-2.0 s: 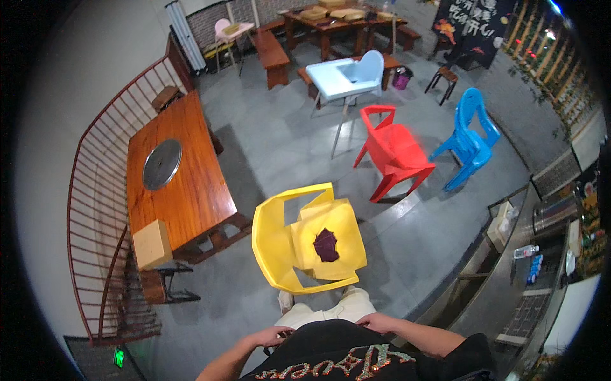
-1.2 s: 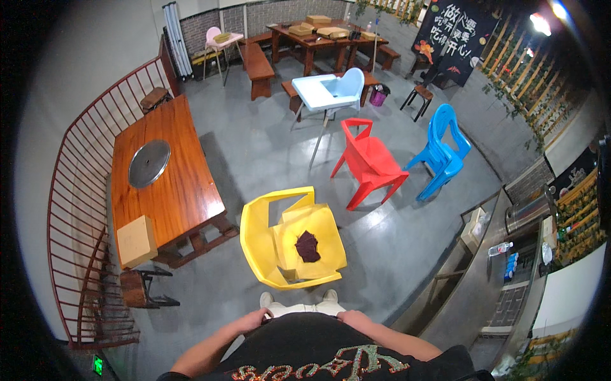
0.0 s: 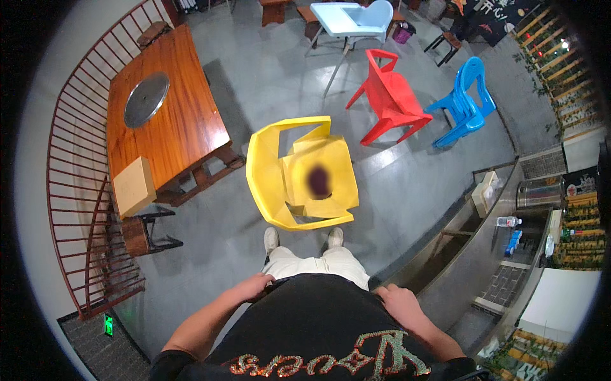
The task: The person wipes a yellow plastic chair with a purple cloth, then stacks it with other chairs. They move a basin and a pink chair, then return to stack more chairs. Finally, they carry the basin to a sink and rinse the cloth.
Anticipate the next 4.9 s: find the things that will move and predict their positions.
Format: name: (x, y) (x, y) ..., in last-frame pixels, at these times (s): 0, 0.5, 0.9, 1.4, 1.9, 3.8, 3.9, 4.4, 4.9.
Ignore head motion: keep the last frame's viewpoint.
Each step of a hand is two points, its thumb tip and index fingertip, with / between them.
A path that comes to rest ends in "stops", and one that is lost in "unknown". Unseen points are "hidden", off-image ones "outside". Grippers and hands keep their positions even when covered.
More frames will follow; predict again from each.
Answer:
purple cloth: (318, 181) (318, 181) (318, 181) (318, 181) (318, 181) (302, 152) (298, 153) (328, 144) (345, 171)
left hand: (271, 292)/(275, 282) (255, 322)/(255, 314) (277, 294)/(290, 278) (243, 150)/(245, 118) (284, 127)/(288, 104) (302, 210)/(297, 186) stops
right hand: (383, 300)/(382, 298) (352, 283)/(344, 275) (382, 292)/(372, 281) (342, 234)/(338, 220) (324, 203)/(325, 197) (297, 164)/(298, 152) (294, 164)/(293, 152) (326, 154)/(327, 142) (343, 185)/(342, 171)

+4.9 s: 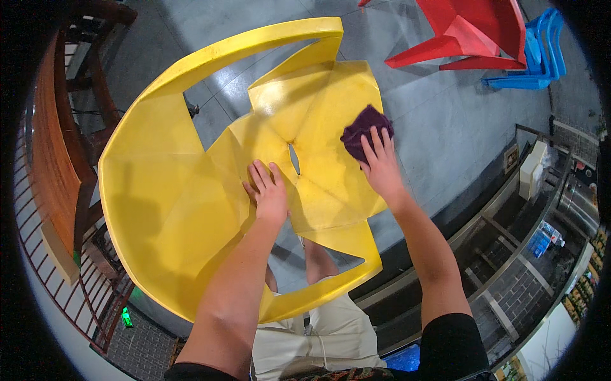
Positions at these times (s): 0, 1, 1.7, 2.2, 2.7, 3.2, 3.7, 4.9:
purple cloth: (367, 133) (310, 138) (369, 159) (353, 91) (362, 103) (366, 197) (306, 215) (334, 224)
right hand: (362, 163)/(363, 137) (299, 168)/(303, 138) (362, 189)/(367, 161) (342, 117)/(350, 88) (354, 132)/(361, 105) (360, 224)/(357, 202) (314, 235)/(302, 226) (329, 223)/(336, 218)

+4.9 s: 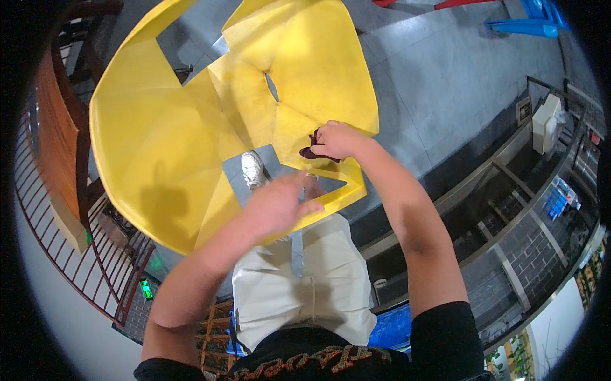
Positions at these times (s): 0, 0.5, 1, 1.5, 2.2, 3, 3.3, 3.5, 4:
yellow plastic chair: (234, 114) (234, 111) (235, 104) (237, 102) (245, 99) (251, 99) (253, 100) (251, 101) (260, 99)
purple cloth: (318, 150) (321, 168) (346, 181) (353, 175) (325, 197) (243, 230) (205, 233) (203, 229) (194, 227)
left hand: (318, 212)/(306, 172) (294, 219)/(300, 199) (296, 216)/(302, 198) (115, 208)/(83, 199) (136, 195)/(131, 172) (140, 201)/(150, 178) (142, 198)/(154, 179) (138, 199)/(155, 183) (147, 199)/(163, 187)
right hand: (313, 150)/(323, 148) (317, 173)/(326, 171) (349, 201)/(346, 185) (346, 198)/(349, 182) (308, 216)/(312, 203) (230, 249)/(233, 233) (194, 256)/(195, 237) (209, 258)/(196, 246) (203, 247)/(183, 236)

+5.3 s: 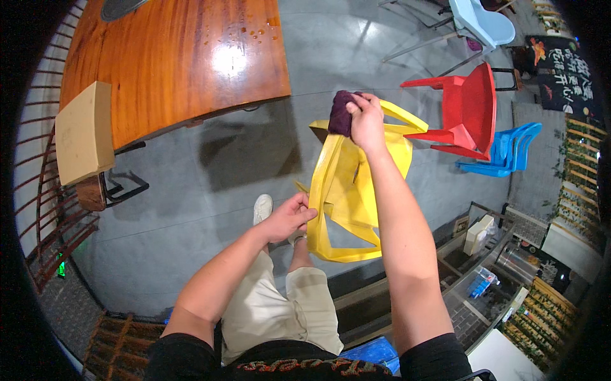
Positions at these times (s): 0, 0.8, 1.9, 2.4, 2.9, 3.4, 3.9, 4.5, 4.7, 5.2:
yellow plastic chair: (358, 181) (355, 174) (340, 177) (340, 177) (347, 175) (343, 167) stops
purple cloth: (345, 112) (317, 165) (354, 107) (379, 113) (415, 129) (395, 135) (393, 140) (391, 139) (395, 138) (401, 154)
left hand: (314, 212)/(310, 211) (320, 216)/(311, 184) (339, 118)/(327, 101) (346, 113)/(338, 101) (359, 108)/(365, 88) (399, 123)/(398, 113) stops
right hand: (350, 104)/(352, 96) (314, 177)/(316, 158) (359, 107)/(362, 99) (385, 114)/(388, 108) (417, 130)/(421, 123) (396, 143)/(401, 136) (393, 150)/(396, 143) (392, 139)/(394, 138) (397, 132)/(396, 139) (393, 156)/(400, 149)

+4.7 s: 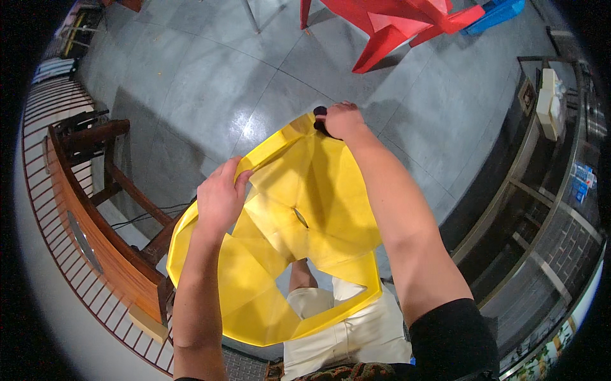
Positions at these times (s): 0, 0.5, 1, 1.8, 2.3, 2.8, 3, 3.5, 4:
yellow plastic chair: (277, 231) (274, 235) (269, 237) (274, 242) (274, 242) (281, 230) (281, 223) (292, 230) (282, 221)
purple cloth: (324, 121) (339, 145) (286, 191) (300, 240) (360, 238) (412, 282) (393, 294) (385, 292) (381, 265)
left hand: (248, 172)/(239, 161) (249, 171)/(240, 160) (251, 167)/(241, 156) (262, 200)/(250, 169) (323, 306)/(321, 277) (338, 305)/(342, 282) (325, 293)/(330, 277) (352, 285)/(356, 262) (356, 271)/(357, 252)
right hand: (317, 116)/(331, 116) (328, 161)/(332, 141) (275, 209)/(276, 189) (304, 260)/(294, 250) (361, 236)/(360, 235) (424, 290)/(422, 280) (404, 297)/(398, 287) (392, 296)/(386, 285) (383, 272)/(375, 263)

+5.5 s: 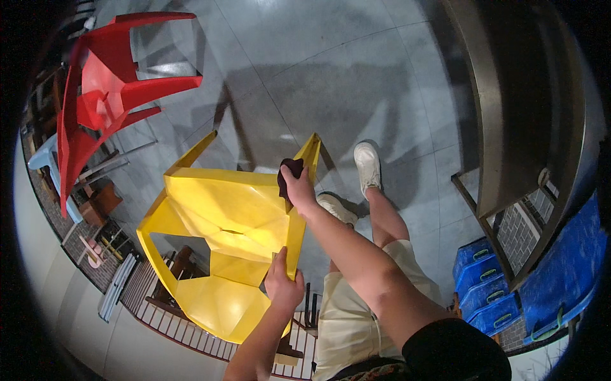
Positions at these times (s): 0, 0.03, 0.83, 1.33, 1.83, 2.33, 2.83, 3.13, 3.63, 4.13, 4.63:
yellow plastic chair: (229, 243) (230, 243) (236, 234) (235, 234) (231, 243) (229, 245) (230, 244) (231, 247) (236, 248) (247, 261) (263, 243)
purple cloth: (289, 178) (291, 176) (308, 144) (312, 138) (300, 157) (283, 184) (293, 193) (305, 204) (302, 199) (247, 242) (151, 223)
left hand: (297, 272)/(282, 249) (296, 272)/(282, 249) (299, 277)/(285, 254) (301, 280)/(287, 258) (302, 272)/(285, 248) (304, 265)/(286, 244) (309, 258)/(293, 239) (311, 253)/(294, 235) (325, 262)/(321, 256) (341, 306)/(330, 294) (316, 290)/(321, 282)
right hand: (282, 166)/(305, 166) (283, 164)/(307, 164) (301, 133)/(321, 132) (305, 134)/(321, 129) (294, 160)/(299, 158) (280, 188)/(283, 178) (295, 207)/(300, 175) (305, 208)/(304, 186) (303, 210)/(294, 176) (243, 247)/(236, 229) (148, 229)/(152, 217)

